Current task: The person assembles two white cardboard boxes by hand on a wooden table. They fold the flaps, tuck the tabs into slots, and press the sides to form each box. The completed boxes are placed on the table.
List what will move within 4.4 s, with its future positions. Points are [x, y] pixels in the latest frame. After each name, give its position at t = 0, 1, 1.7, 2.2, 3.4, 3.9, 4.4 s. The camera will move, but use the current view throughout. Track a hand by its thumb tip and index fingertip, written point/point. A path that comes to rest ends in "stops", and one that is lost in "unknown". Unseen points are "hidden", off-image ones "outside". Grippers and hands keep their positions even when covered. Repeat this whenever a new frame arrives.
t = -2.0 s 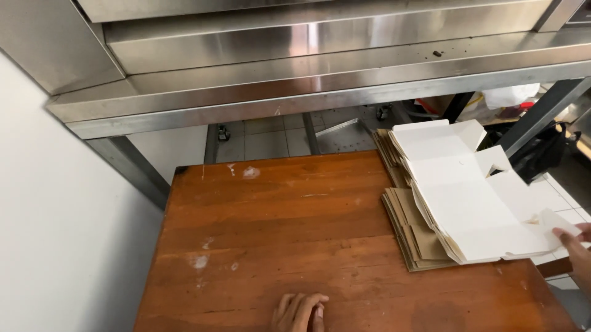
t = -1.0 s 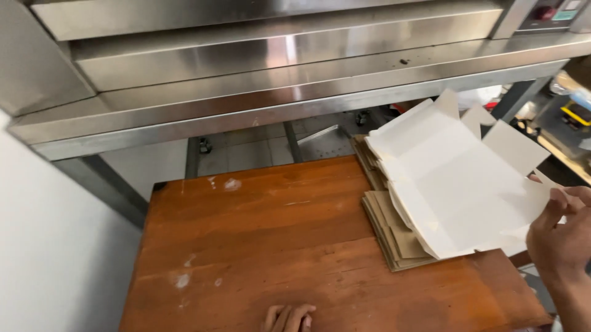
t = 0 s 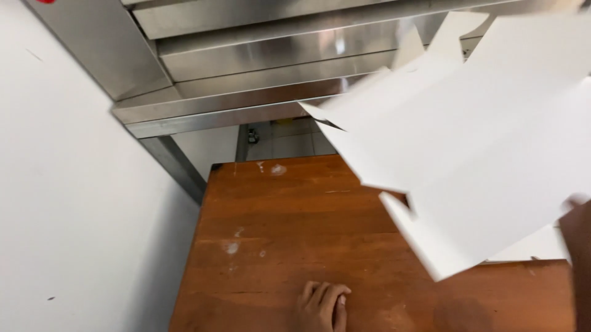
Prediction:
white cardboard folding box: [466, 148] [341, 238] [329, 241] [335, 237] [339, 233] stops
left hand: [340, 296]/[348, 292] [276, 279]/[269, 254] [296, 279]/[296, 257] [291, 252]/[297, 253] [205, 230]/[202, 235] [199, 233]/[201, 233] [205, 236]/[199, 228]
right hand: [560, 227]/[563, 233] [420, 270]/[409, 261] [398, 271]/[378, 260] [322, 271]/[310, 253] unknown

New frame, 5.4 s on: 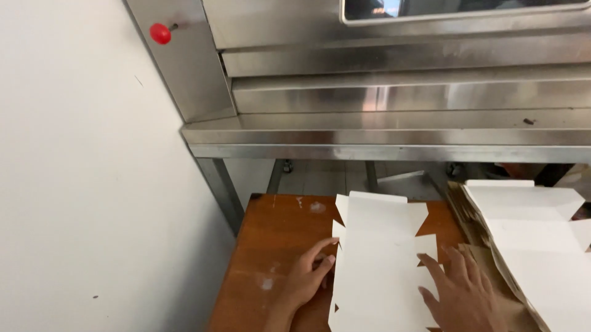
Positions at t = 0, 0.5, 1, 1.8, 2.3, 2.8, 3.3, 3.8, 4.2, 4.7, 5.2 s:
white cardboard folding box: [380, 260] [380, 271] [378, 267] [382, 255] [377, 254] [377, 252] [372, 251] [377, 251] stops
left hand: [334, 257]/[339, 242] [326, 255]/[324, 242] [324, 247]/[322, 223] [338, 249]/[338, 242] [337, 251]/[335, 247] [336, 252]/[337, 250] [334, 249]/[332, 248] [334, 254]/[337, 255] [336, 259]/[340, 263] [337, 262]/[341, 266] [343, 280]/[338, 271]
right hand: [421, 291]/[420, 257] [348, 296]/[340, 278] [342, 282]/[346, 284] [350, 274]/[351, 274] [347, 273]/[348, 285] [347, 272]/[350, 286] [346, 274]/[345, 287] [348, 274]/[353, 288] [342, 272]/[351, 287] [353, 275]/[363, 289] outside

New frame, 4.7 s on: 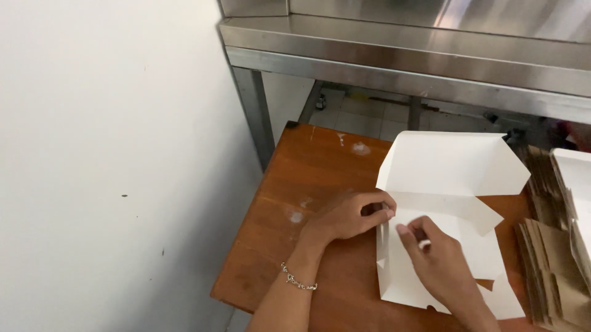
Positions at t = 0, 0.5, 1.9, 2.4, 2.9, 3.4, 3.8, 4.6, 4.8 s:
white cardboard folding box: [440, 212] [439, 214] [431, 206] [432, 206] [432, 204] [438, 201] [439, 187] [428, 185] [426, 186]
left hand: [391, 213]/[393, 218] [393, 234]/[387, 222] [377, 228]/[379, 219] [375, 222]/[379, 221] [383, 213]/[373, 215] [387, 195]/[389, 208] [398, 184]/[407, 182] [453, 236]/[470, 229] [445, 236]/[485, 242]
right hand: [402, 230]/[409, 246] [393, 289]/[393, 294] [408, 241]/[402, 241] [396, 233]/[395, 221] [509, 250]/[511, 234] [489, 213]/[482, 232] [483, 204]/[496, 232] [478, 203]/[483, 221] [478, 202]/[476, 207]

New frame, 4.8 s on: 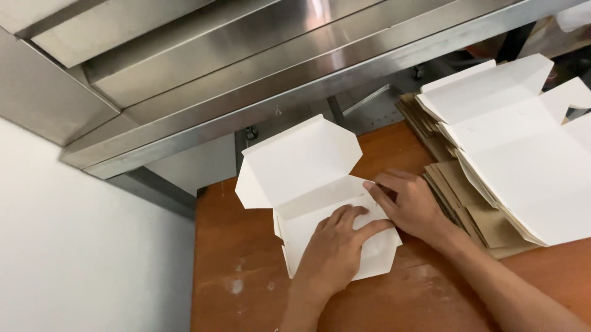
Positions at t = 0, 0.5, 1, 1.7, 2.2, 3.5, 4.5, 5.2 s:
white cardboard folding box: [319, 198] [315, 201] [313, 197] [305, 190] [307, 188] [303, 191] [304, 192] [314, 179]
left hand: [354, 238]/[389, 223] [342, 246]/[382, 227] [334, 249]/[364, 242] [332, 225]/[351, 222] [334, 232]/[349, 221] [334, 221]/[348, 216] [348, 247]/[338, 249] [305, 260]/[302, 259]
right hand: [368, 187]/[372, 189] [368, 182]/[379, 198] [372, 173]/[378, 196] [362, 187]/[360, 196] [358, 188]/[357, 196] [351, 204]/[347, 195] [349, 221]/[357, 224] [337, 222]/[350, 223]

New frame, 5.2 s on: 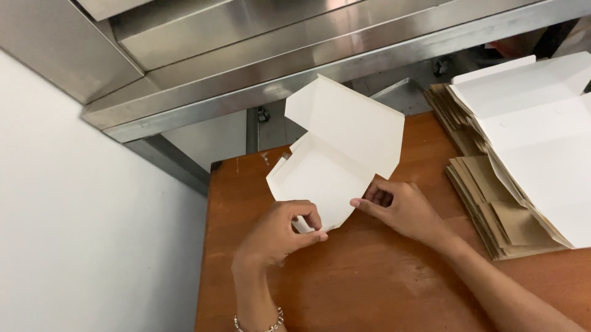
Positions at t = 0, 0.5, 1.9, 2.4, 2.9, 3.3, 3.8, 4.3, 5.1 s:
white cardboard folding box: [338, 159] [337, 153] [350, 152] [346, 145] [348, 143] [347, 143] [344, 143] stops
left hand: [324, 237]/[320, 236] [315, 234]/[310, 230] [337, 237]/[334, 233] [336, 211]/[336, 205] [335, 215]/[351, 191] [336, 212]/[344, 203] [338, 212]/[344, 205] [338, 210]/[340, 203] [340, 207]/[347, 203]
right hand: [356, 204]/[368, 207] [353, 194]/[366, 202] [370, 187]/[372, 207] [363, 192]/[362, 214] [359, 194]/[359, 214] [359, 193]/[360, 212] [366, 199]/[363, 203] [369, 206]/[363, 206] [363, 209]/[357, 206]

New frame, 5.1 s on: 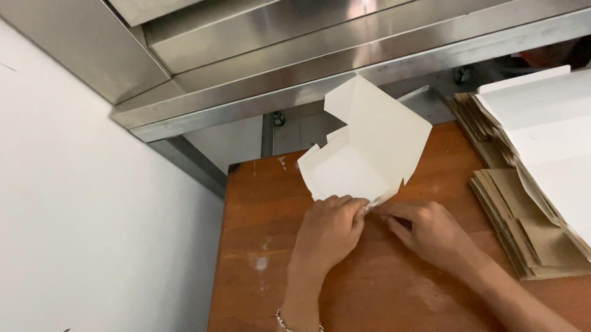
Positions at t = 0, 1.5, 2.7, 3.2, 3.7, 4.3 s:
white cardboard folding box: [363, 152] [363, 149] [367, 151] [362, 153] [358, 161] [358, 165]
left hand: [359, 215]/[366, 211] [345, 208]/[368, 183] [364, 207]/[374, 206] [384, 214]/[385, 205] [299, 182]/[300, 165] [315, 189]/[311, 168]
right hand: [383, 218]/[376, 215] [385, 213]/[376, 211] [391, 195]/[383, 195] [391, 194]/[385, 186] [395, 192]/[390, 178] [405, 186]/[399, 166]

